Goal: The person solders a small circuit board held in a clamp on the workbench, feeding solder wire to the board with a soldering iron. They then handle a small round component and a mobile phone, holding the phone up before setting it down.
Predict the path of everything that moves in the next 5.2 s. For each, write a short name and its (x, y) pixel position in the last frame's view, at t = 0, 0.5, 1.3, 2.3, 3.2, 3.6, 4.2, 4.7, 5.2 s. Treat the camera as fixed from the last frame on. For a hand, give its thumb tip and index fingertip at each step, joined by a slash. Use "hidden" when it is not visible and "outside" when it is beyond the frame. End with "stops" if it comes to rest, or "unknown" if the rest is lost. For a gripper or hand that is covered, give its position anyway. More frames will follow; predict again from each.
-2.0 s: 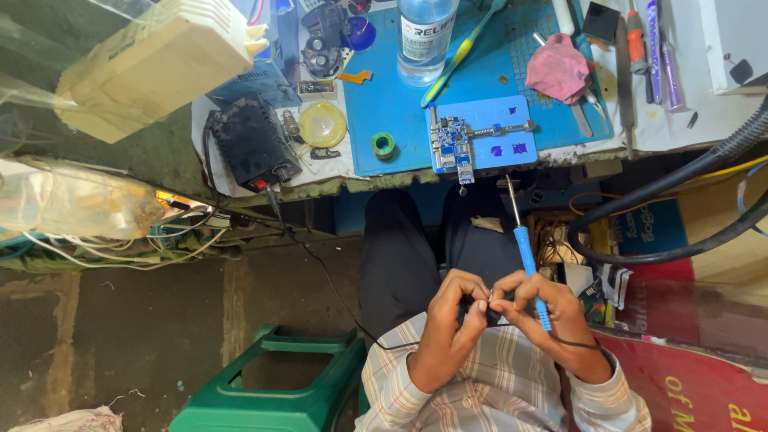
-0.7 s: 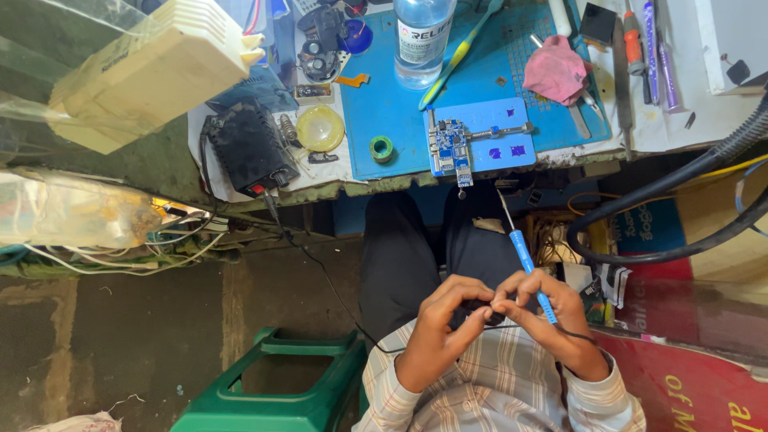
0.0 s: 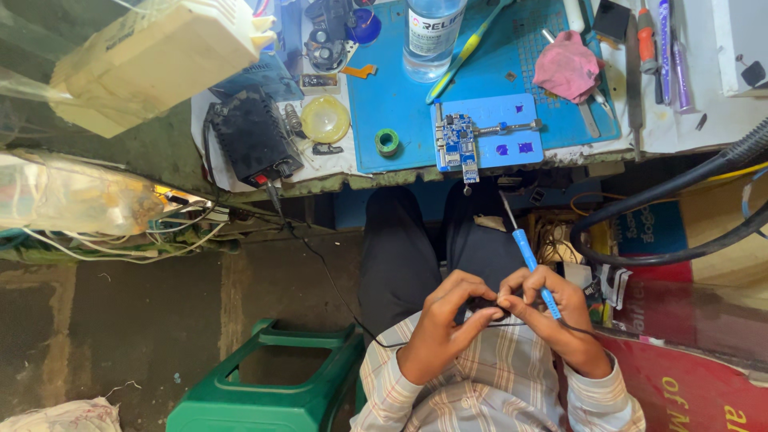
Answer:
blue-handled soldering iron: (527, 252) (541, 242) (509, 249) (579, 254) (595, 260) (596, 259) (602, 261) (597, 256) (594, 255)
small round black speaker: (484, 307) (474, 314) (469, 306) (439, 255) (470, 226) (425, 200) (426, 172) (431, 184) (434, 186)
left hand: (497, 315)/(490, 296) (482, 310)/(469, 276) (462, 302)/(457, 260) (451, 275)/(433, 231) (492, 232)/(449, 212) (435, 216)/(416, 170) (433, 194)/(426, 149) (438, 207)/(428, 164) (440, 210)/(428, 170)
right hand: (507, 302)/(529, 303) (519, 303)/(530, 293) (489, 306)/(507, 300) (549, 316)/(559, 273) (588, 276)/(614, 270) (593, 272)/(610, 267) (610, 281)/(626, 269) (605, 274)/(621, 265) (602, 270)/(619, 262)

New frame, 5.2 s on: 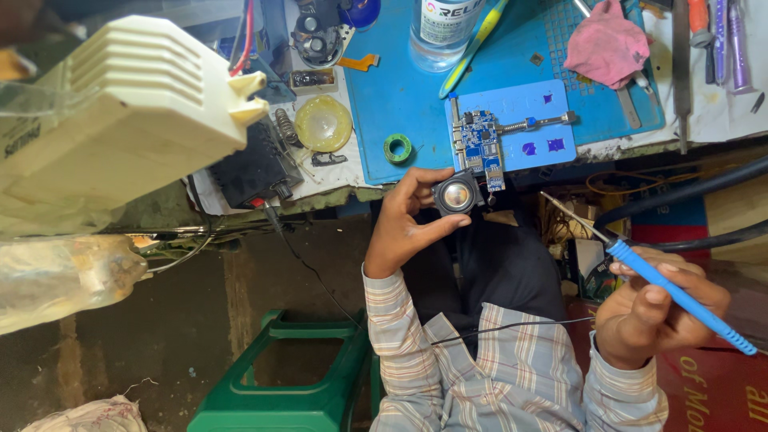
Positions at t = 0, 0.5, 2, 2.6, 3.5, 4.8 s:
blue-handled soldering iron: (642, 268) (632, 265) (581, 250) stops
right hand: (653, 287)/(669, 275) (643, 283)/(660, 267) (578, 257)/(600, 245) stops

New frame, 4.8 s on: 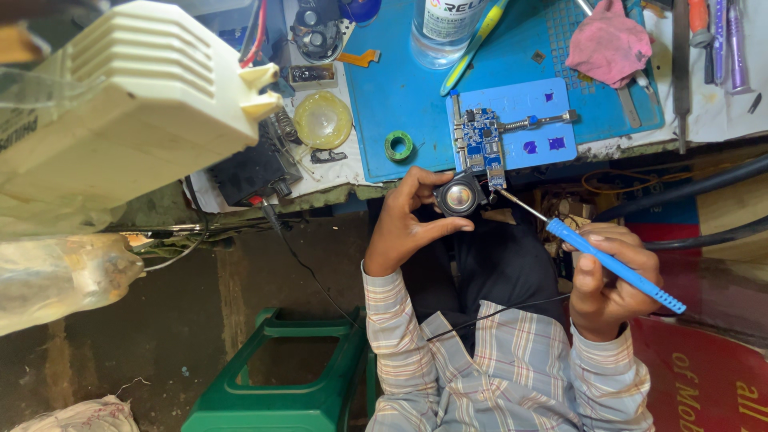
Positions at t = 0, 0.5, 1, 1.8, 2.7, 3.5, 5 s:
blue-handled soldering iron: (586, 247) (583, 250) (584, 250) (582, 247) (586, 247) (625, 248) (598, 238)
left hand: (469, 226)/(449, 180) (467, 226)/(448, 182) (468, 227)/(447, 182) (468, 227)/(447, 182) (471, 227)/(449, 181) (465, 224)/(444, 181) (478, 189)/(469, 170)
right hand: (584, 255)/(601, 245) (582, 258)/(599, 248) (581, 258)/(601, 244) (581, 257)/(599, 247) (587, 256)/(605, 243) (626, 270)/(645, 250) (601, 259)/(606, 241)

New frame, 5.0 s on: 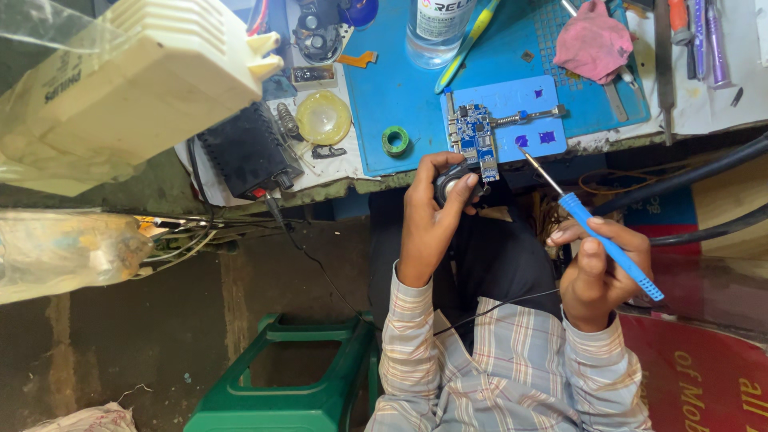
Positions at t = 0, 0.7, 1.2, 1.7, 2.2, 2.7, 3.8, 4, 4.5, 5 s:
blue-handled soldering iron: (589, 223) (581, 237) (581, 234) (575, 233) (573, 234) (571, 235) (571, 235) (571, 234) (569, 237) (578, 239)
right hand: (592, 244)/(597, 227) (590, 249)/(597, 231) (591, 247)/(599, 228) (585, 248)/(592, 227) (583, 249)/(590, 229) (580, 250)/(588, 229) (579, 248)/(588, 228) (578, 249)/(586, 228) (577, 253)/(586, 231) (584, 253)/(594, 231)

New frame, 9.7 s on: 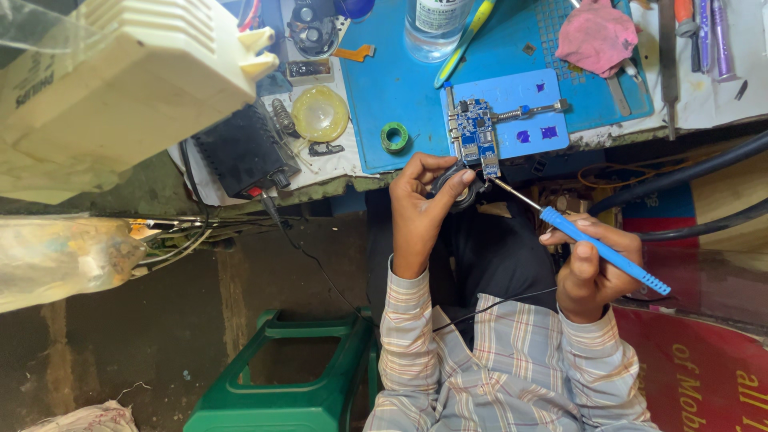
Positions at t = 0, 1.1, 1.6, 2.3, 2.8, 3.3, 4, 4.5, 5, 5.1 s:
blue-handled soldering iron: (575, 233) (574, 232) (582, 232) (575, 231) (594, 226) (593, 227) (603, 227) (591, 230) (588, 238) (579, 237)
right hand: (584, 246)/(592, 225) (583, 246)/(591, 225) (592, 243)/(597, 225) (583, 243)/(591, 223) (606, 248)/(614, 224) (593, 238)/(612, 225) (606, 241)/(610, 228) (592, 241)/(601, 224) (578, 242)/(600, 234) (573, 242)/(599, 236)

